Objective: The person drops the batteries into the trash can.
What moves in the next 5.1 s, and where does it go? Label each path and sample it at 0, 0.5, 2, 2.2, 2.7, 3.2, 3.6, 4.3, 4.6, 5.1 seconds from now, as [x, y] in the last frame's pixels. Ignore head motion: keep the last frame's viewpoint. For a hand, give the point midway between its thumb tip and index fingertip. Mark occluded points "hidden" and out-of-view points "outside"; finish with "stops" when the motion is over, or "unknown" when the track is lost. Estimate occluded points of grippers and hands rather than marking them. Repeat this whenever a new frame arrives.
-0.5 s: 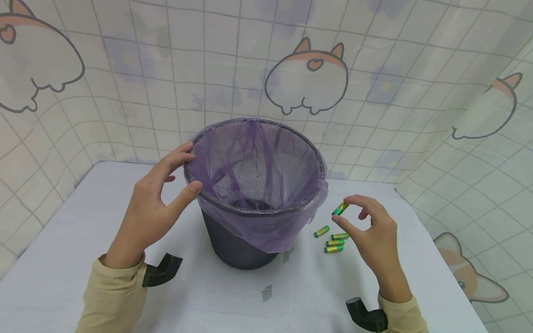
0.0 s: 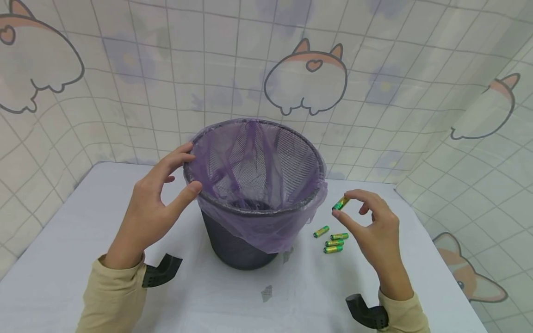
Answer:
green and yellow battery: [341, 203] [342, 198] [339, 183] [339, 180] [334, 174] [328, 171] [322, 172] [310, 170] [304, 170] [292, 194]
right hand: [337, 203] [338, 197] [337, 184] [336, 181] [331, 175] [325, 173] [319, 174] [307, 172] [303, 172] [300, 173]

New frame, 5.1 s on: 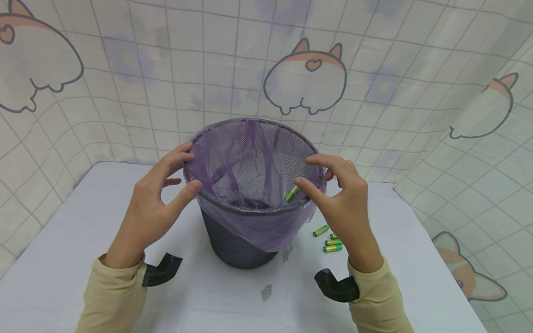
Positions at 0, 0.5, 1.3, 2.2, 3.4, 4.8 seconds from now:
right hand: [300, 172] [308, 172] [329, 175] [345, 185] [349, 212] [345, 232]

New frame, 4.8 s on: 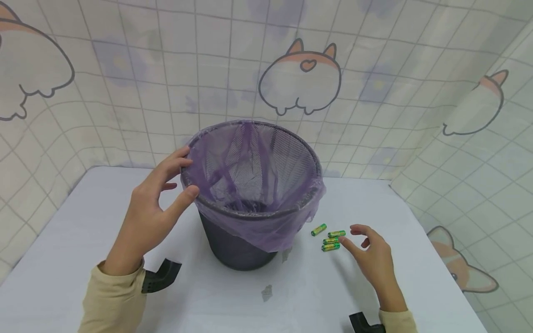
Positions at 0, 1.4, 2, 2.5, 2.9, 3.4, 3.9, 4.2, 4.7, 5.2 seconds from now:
green and yellow battery: [331, 247] [331, 247] [333, 246] [337, 245] [339, 243] [340, 240] [341, 238] [341, 237] [342, 236] [342, 233]
right hand: [342, 230] [329, 238] [328, 239] [332, 238] [333, 237] [333, 237] [334, 235] [335, 233] [337, 232] [337, 229]

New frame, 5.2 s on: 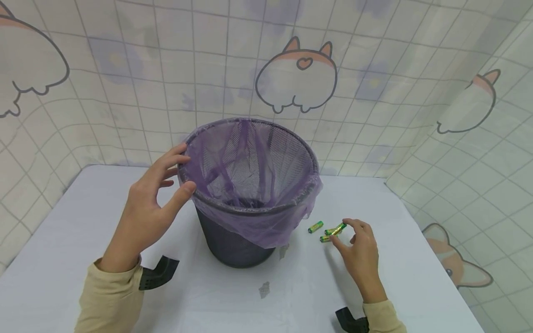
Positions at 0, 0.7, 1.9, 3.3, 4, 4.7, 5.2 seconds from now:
green and yellow battery: [338, 229] [337, 226] [342, 216] [341, 193] [332, 184] [318, 167] [291, 197]
right hand: [334, 227] [334, 223] [339, 214] [338, 193] [330, 183] [317, 169] [312, 168]

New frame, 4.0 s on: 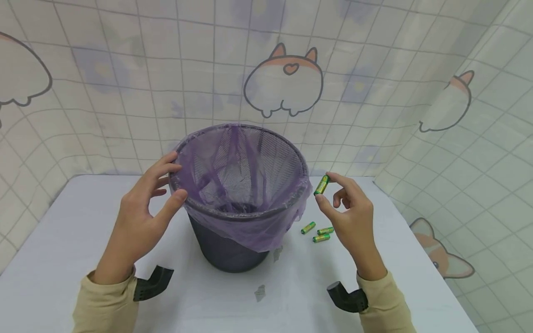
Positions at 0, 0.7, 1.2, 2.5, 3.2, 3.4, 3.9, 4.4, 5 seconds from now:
green and yellow battery: [321, 185] [308, 169] [282, 199] hidden hidden hidden hidden hidden hidden
right hand: [320, 185] [307, 171] [302, 171] [316, 182] [327, 191] [329, 194] [328, 200] [327, 203] [325, 206]

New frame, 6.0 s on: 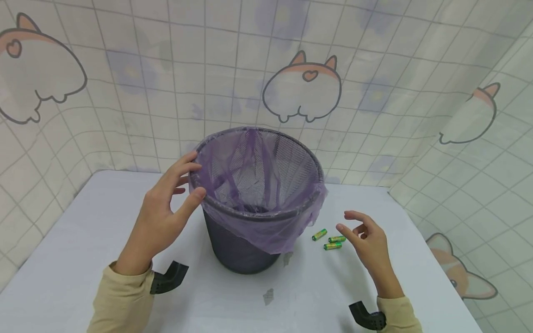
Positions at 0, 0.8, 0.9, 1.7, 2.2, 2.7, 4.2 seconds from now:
right hand: [337, 218] [336, 222] [336, 222] [334, 230] [334, 234] [333, 235] [329, 244]

